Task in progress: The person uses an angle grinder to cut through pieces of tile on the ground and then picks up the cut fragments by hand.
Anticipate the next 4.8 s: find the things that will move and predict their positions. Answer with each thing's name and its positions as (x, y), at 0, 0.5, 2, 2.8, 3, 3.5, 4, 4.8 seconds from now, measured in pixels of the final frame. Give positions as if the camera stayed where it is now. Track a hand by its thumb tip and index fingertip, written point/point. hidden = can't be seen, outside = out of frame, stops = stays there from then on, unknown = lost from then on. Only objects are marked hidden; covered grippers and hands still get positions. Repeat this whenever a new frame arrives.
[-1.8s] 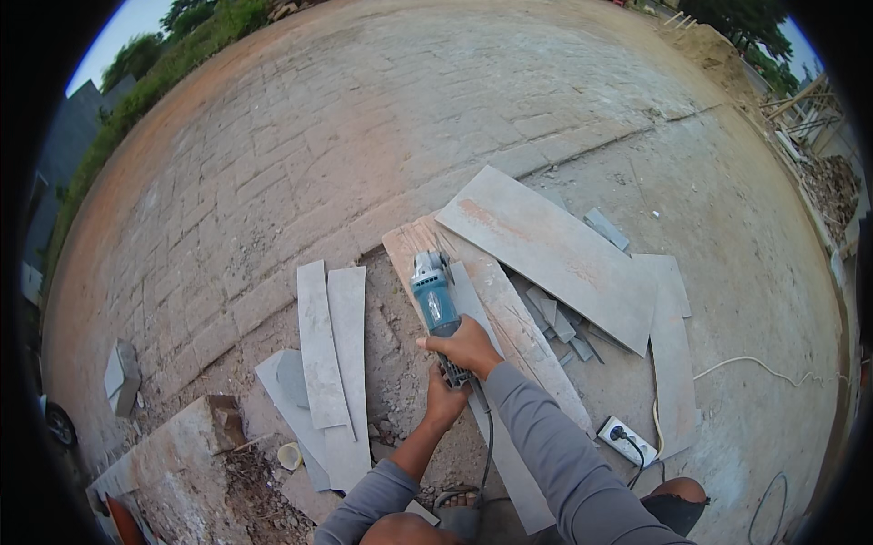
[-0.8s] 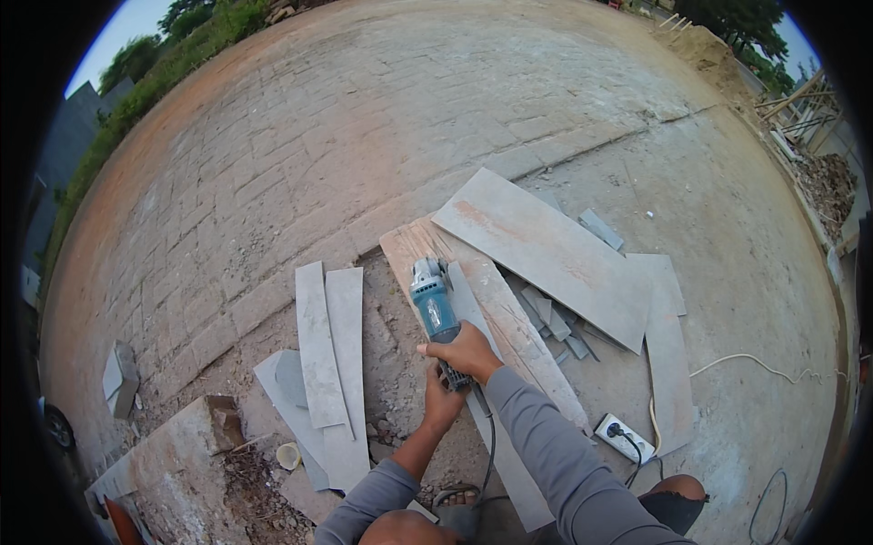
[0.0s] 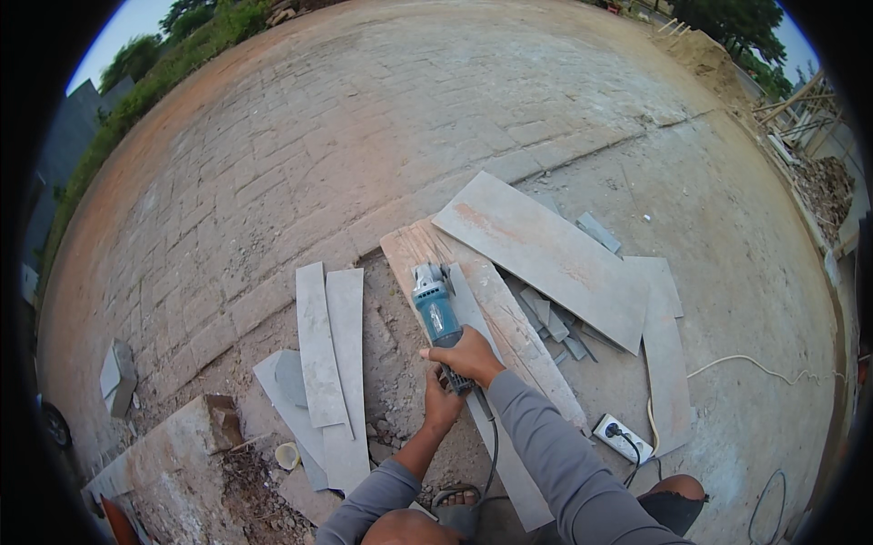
teal angle grinder: (439, 319) hidden (434, 303) (430, 298) (431, 298) (432, 300) (433, 303) (436, 307)

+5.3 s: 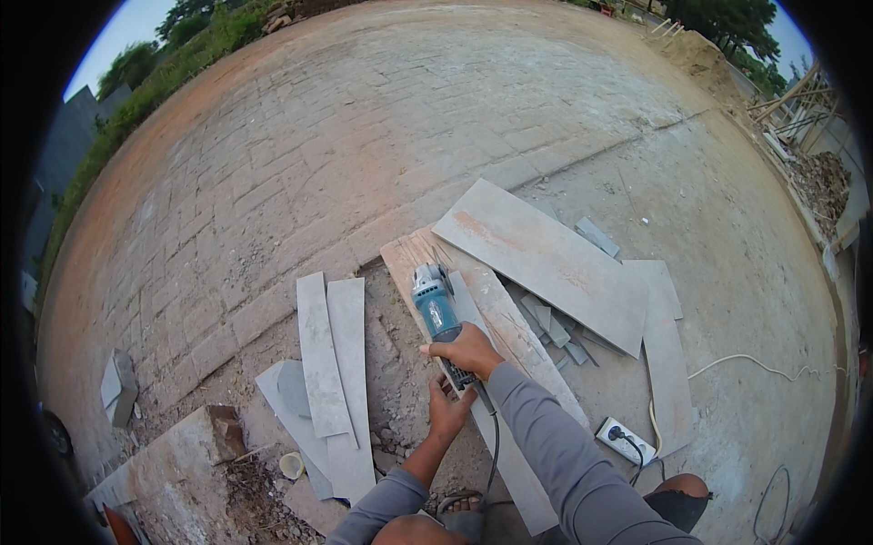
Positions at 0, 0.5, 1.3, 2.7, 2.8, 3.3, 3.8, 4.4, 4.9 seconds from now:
teal angle grinder: (439, 317) (441, 321) (442, 323) (444, 327) (444, 327) (444, 327) (442, 323) (607, 322) (646, 346)
long grey tile strip: (492, 420) (494, 419) (495, 420) (496, 421) (496, 422) (497, 421) (497, 420) (499, 401) (490, 405)
right hand: (427, 350)/(453, 342) (429, 355)/(456, 344) (430, 357)/(454, 347) (433, 362)/(459, 351) (433, 362)/(458, 352) (433, 362)/(456, 352) (432, 357)/(456, 344) (593, 367)/(600, 352) (631, 387)/(635, 373)

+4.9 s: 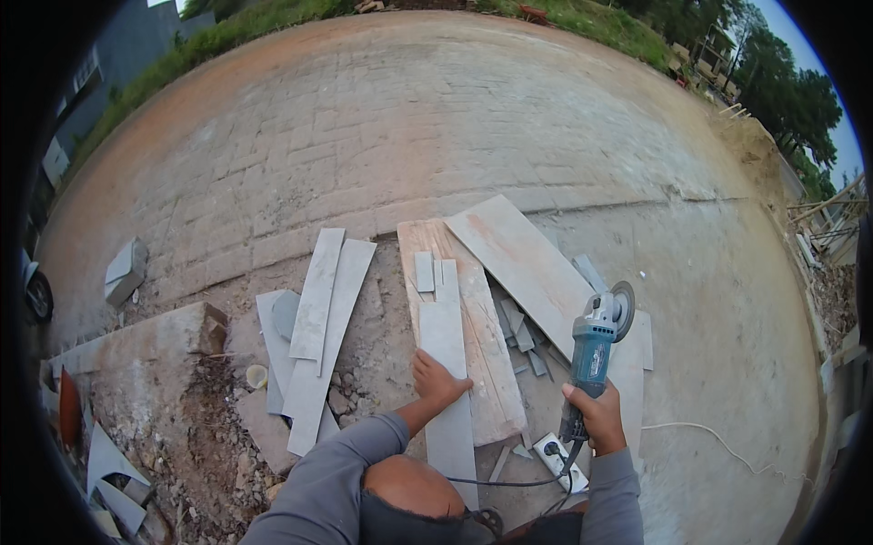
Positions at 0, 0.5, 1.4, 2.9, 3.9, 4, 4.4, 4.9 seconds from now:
teal angle grinder: (592, 358) (597, 359) (623, 362) (455, 368) stops
long grey tile strip: (446, 384) (421, 344) (422, 226) (399, 355) stops
left hand: (469, 382)/(416, 350) (439, 331)/(372, 316) (409, 276)/(398, 197) (367, 383)/(397, 328) stops
right hand: (568, 390)/(577, 382) (573, 394)/(581, 385) (594, 389)/(602, 381) (437, 398)/(464, 388) stops

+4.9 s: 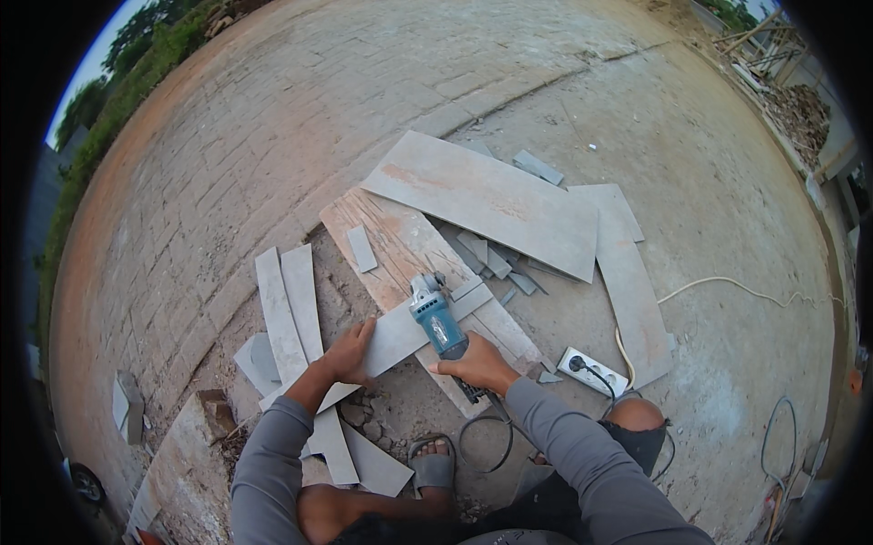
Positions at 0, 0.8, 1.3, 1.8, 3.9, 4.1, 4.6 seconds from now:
teal angle grinder: (441, 328) (443, 329) (442, 329) (443, 330) (520, 301) (514, 308) (480, 307)
right hand: (435, 369)/(461, 346) (436, 368)/(461, 348) (437, 368)/(460, 347) (438, 371)/(462, 349) (510, 346)/(516, 330) (500, 353)/(510, 336) (476, 365)/(493, 334)

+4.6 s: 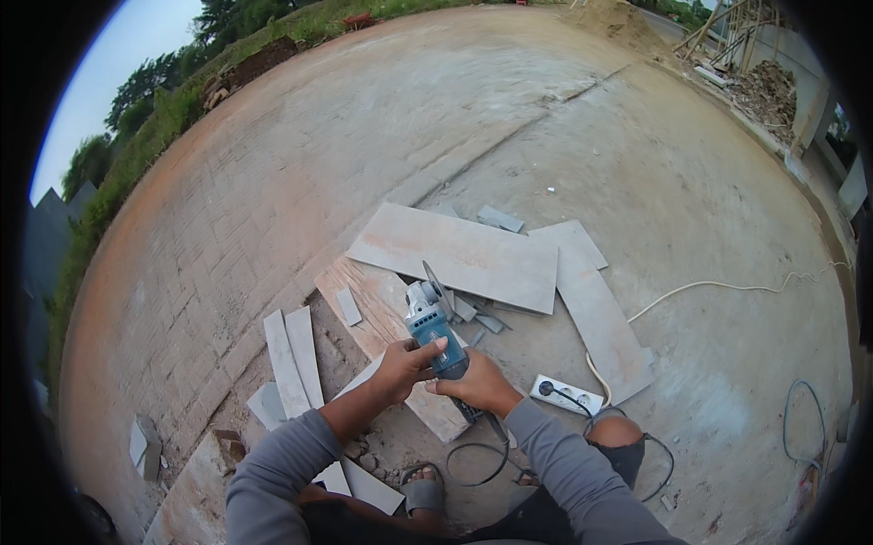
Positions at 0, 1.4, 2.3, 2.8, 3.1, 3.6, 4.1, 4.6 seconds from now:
teal angle grinder: (436, 341) (485, 348) (489, 375) (482, 389) (472, 394) stops
left hand: (441, 339)/(439, 345) (438, 360)/(416, 348) (354, 392)/(357, 382) stops
right hand: (435, 387)/(453, 363) (474, 379)/(478, 372) (496, 397)/(479, 397) (490, 404)/(472, 410) (479, 404)/(462, 415) (473, 399)/(457, 416) stops

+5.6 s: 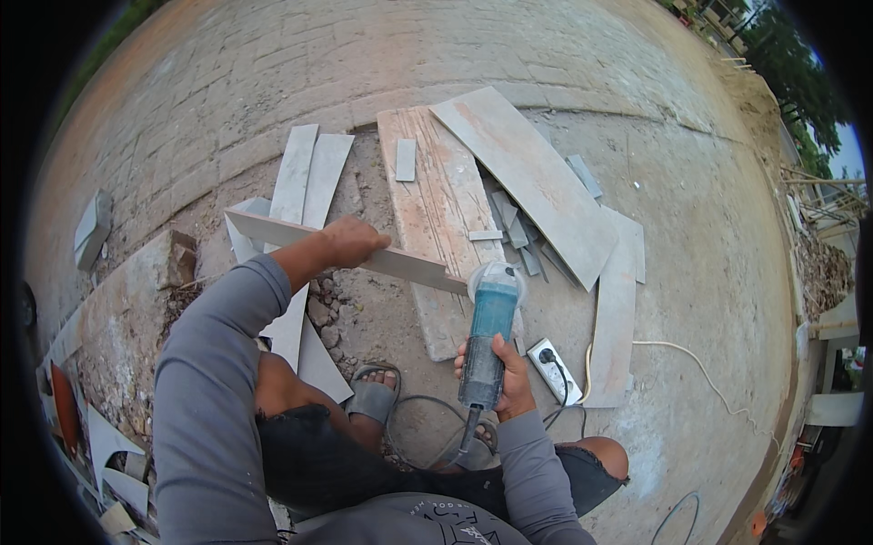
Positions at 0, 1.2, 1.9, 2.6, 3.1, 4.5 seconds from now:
teal angle grinder: (492, 327) (494, 329) (489, 332) (521, 339) (516, 332) (473, 321)
right hand: (501, 335)/(468, 343) (503, 336)/(470, 344) (497, 340)/(466, 344) (533, 345)/(498, 345) (530, 343)/(492, 340) (486, 334)/(450, 337)

